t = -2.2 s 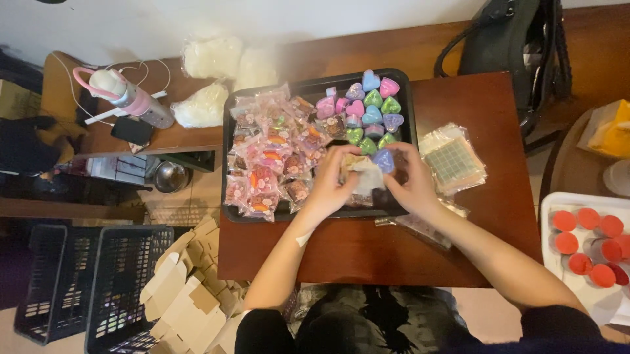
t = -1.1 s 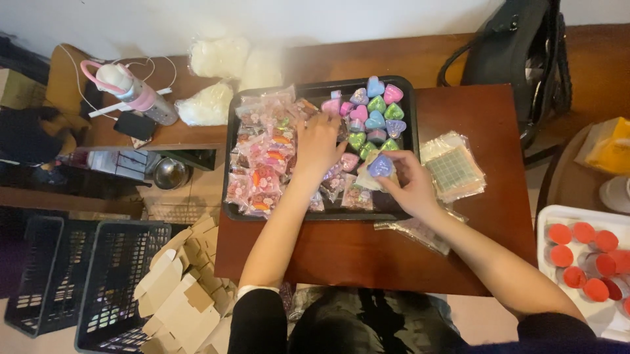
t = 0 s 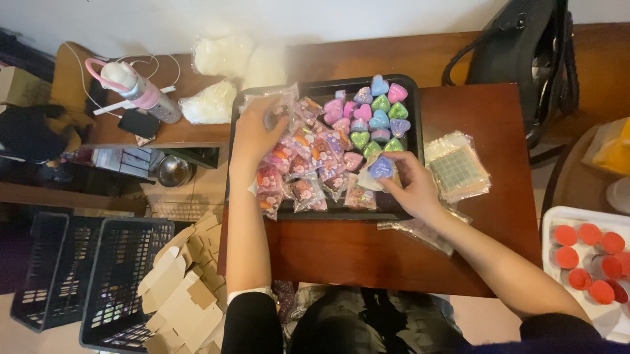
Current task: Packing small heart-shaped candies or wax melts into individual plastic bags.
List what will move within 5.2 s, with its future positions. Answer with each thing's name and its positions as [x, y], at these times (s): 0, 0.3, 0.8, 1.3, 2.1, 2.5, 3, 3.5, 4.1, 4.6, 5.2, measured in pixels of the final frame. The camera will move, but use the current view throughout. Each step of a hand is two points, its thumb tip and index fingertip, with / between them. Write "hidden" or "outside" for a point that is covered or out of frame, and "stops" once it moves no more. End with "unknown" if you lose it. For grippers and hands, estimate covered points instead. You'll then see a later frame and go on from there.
lavender-blue heart: [382, 168] [386, 164] [396, 160] [382, 174] [378, 177] [381, 171] [397, 172] [401, 181] hidden hidden hidden
crumpled white tissue: [369, 177] [373, 171] [379, 167] [371, 175] [361, 169] [367, 173] [358, 169] hidden hidden hidden hidden
blue plaid plastic bag: [456, 168] [456, 168] [456, 168] [456, 168] [456, 168] [456, 168] [456, 168] [456, 168] [468, 164] [486, 117] [392, 157]
left hand: [287, 119]/[278, 97] [280, 113]/[267, 96] [359, 164]/[354, 144] [365, 178]/[369, 168] [364, 178]/[368, 167] [375, 185]/[375, 154] [355, 170]/[362, 155] [358, 177]/[364, 182] [447, 187]/[448, 168] [435, 171]/[435, 168] [393, 162]/[392, 143]
right hand: [379, 179]/[384, 157] [381, 175]/[390, 157] [390, 173]/[399, 156] [380, 189]/[383, 166] [377, 187]/[384, 167] [381, 185]/[383, 161] [398, 186]/[401, 165] [443, 173]/[443, 149] [464, 144]/[467, 144] [500, 107]/[495, 112] [392, 166]/[396, 157]

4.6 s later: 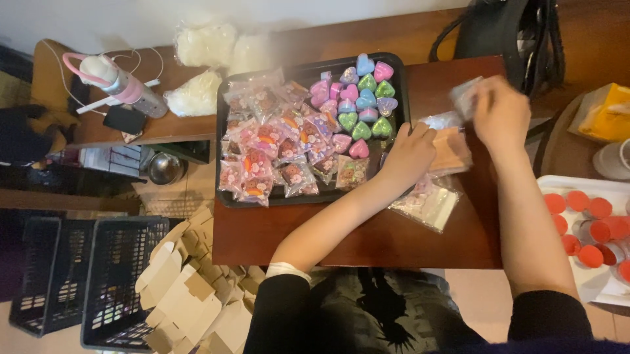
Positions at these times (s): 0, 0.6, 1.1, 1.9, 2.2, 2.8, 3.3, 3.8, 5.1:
lavender-blue heart: hidden hidden [388, 167] [375, 163] [373, 173] [363, 163] [370, 161] [370, 164] [371, 169]
blue plaid plastic bag: [468, 97] [368, 142] [337, 162] [358, 182] [358, 189] [350, 174] [360, 177] stops
left hand: [423, 157]/[423, 153] [380, 149]/[378, 130] [338, 157]/[343, 154] [364, 183]/[365, 173] [365, 184]/[366, 171] [360, 176]/[361, 157] [360, 178]/[359, 155] [355, 173]/[360, 155] [354, 173]/[353, 168]
right hand: [485, 88]/[481, 94] [379, 153]/[382, 145] [385, 183]/[377, 156] [381, 179]/[378, 160] [384, 186]/[376, 165] [379, 175]/[370, 155] [390, 161]/[383, 154] [385, 174]/[387, 168] [387, 171]/[388, 164]

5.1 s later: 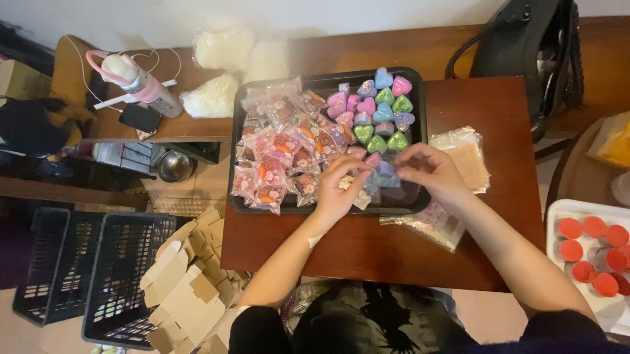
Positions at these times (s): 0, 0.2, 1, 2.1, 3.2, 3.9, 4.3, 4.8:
bright pink heart: [373, 160] [373, 160] [373, 160] [373, 160] [373, 160] [373, 160] [370, 163] [383, 176]
crumpled white tissue: [356, 193] [357, 191] [357, 191] [356, 194] [351, 188] [286, 155] [305, 155] [368, 176]
blue plaid plastic bag: [383, 176] [380, 174] [375, 170] [383, 179] [381, 171] [283, 132] stops
left hand: [368, 173]/[367, 168] [366, 173]/[367, 167] [365, 174]/[365, 168] [366, 172]/[367, 155] [368, 170]/[372, 158] [304, 145]/[293, 133] [315, 152]/[313, 136] [365, 174]/[377, 148]
right hand: [401, 173]/[402, 165] [400, 169]/[396, 163] [392, 181]/[390, 167] [397, 166]/[394, 157] [403, 162]/[402, 151] [392, 173]/[391, 167] [377, 174]/[368, 156] [379, 187]/[383, 163]

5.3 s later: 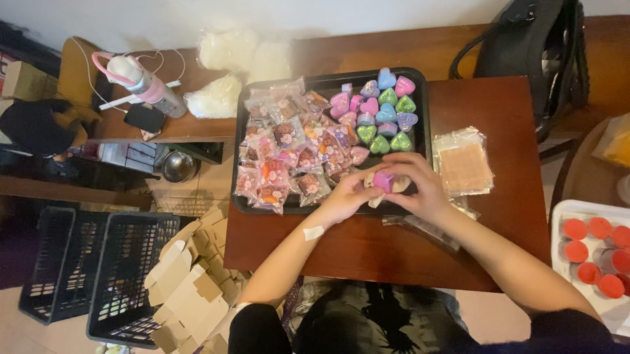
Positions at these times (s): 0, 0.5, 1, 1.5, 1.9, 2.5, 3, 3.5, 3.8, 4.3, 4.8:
bright pink heart: [383, 180] [379, 175] [391, 162] [381, 181] [374, 188] [399, 164] [392, 164] stops
crumpled white tissue: [374, 189] [370, 186] [359, 175] [369, 185] [363, 174] [364, 170] [377, 186] hidden hidden hidden hidden
pale pink plastic bag: [464, 165] [464, 165] [464, 165] [464, 165] [464, 165] [464, 165] [464, 165] [458, 166] [470, 171] [465, 163] [498, 107]
left hand: [382, 191]/[389, 166] [384, 191]/[378, 167] [365, 176]/[368, 153] [370, 186]/[378, 152] [369, 173]/[378, 158] [361, 181]/[365, 147] [376, 191]/[393, 176] [428, 192]/[436, 175] [431, 190]/[426, 184] [426, 191]/[441, 167] [449, 187]/[438, 174]
right hand: [381, 196]/[386, 170] [377, 203]/[381, 167] [390, 179]/[394, 157] [376, 199]/[378, 167] [373, 203]/[379, 165] [390, 179]/[395, 146] [441, 179]/[440, 150] [459, 165]/[448, 151] [459, 150]/[454, 143] [456, 158]/[453, 151] [504, 89]/[504, 94]

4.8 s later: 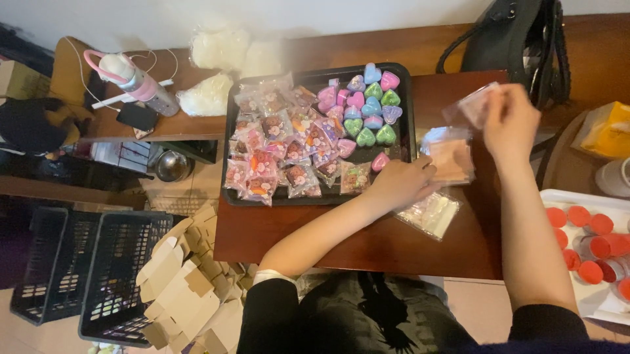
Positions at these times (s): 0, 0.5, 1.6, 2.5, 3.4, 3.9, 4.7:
bright pink heart: [380, 162] [380, 162] [385, 165] [384, 176] [378, 175] [380, 164] [379, 158]
crumpled white tissue: hidden hidden [332, 159] hidden [356, 178] [354, 173] [351, 167]
pale pink plastic bag: [476, 104] [499, 98] [348, 154] [358, 174] [359, 174] [369, 169] [372, 168]
left hand: [439, 187]/[428, 175] [438, 187]/[429, 171] [353, 154]/[355, 150] [376, 186]/[377, 172] [382, 186]/[385, 167] [375, 172]/[380, 156] [371, 164]/[366, 153]
right hand: [490, 92]/[490, 97] [528, 92]/[520, 96] [382, 176]/[385, 155] [394, 186]/[379, 167] [385, 179]/[384, 156] [391, 172]/[390, 159] [395, 164]/[394, 157]

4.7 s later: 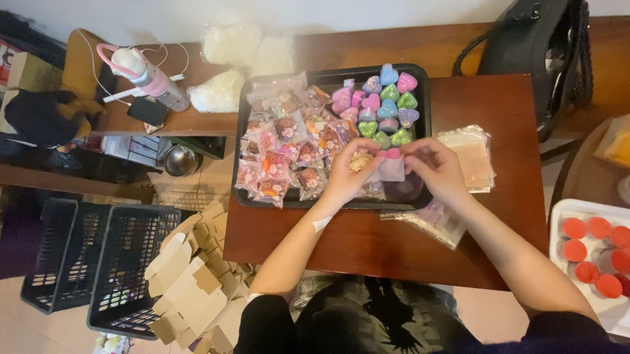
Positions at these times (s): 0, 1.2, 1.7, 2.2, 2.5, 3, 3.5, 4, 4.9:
bright pink heart: [390, 154] [395, 157] [392, 162] [391, 168] [391, 166] [388, 167] [390, 162] [371, 156] hidden
green glitter heart: [402, 138] [402, 138] [402, 138] [402, 138] [402, 138] [402, 138] [402, 138] [402, 138] [397, 151]
crumpled white tissue: [360, 162] [359, 163] [359, 162] [356, 158] [354, 157] [360, 162] [360, 158] [336, 156] [349, 170]
pale pink plastic bag: [391, 167] [396, 164] [392, 167] [390, 167] [390, 165] [387, 165] [389, 161] [370, 156] hidden
left hand: [382, 160]/[377, 148] [379, 158]/[381, 153] [379, 159]/[384, 147] [374, 157]/[379, 142] [371, 155]/[376, 151] [368, 151]/[371, 150] [376, 155]/[376, 134] [359, 153]/[360, 142] [364, 171]/[361, 151]
right hand: [406, 160]/[405, 153] [414, 156]/[415, 149] [407, 160]/[407, 151] [408, 156]/[407, 143] [409, 154]/[405, 144] [409, 156]/[404, 156] [409, 155]/[413, 135] [407, 157]/[405, 145] [397, 168]/[404, 140]

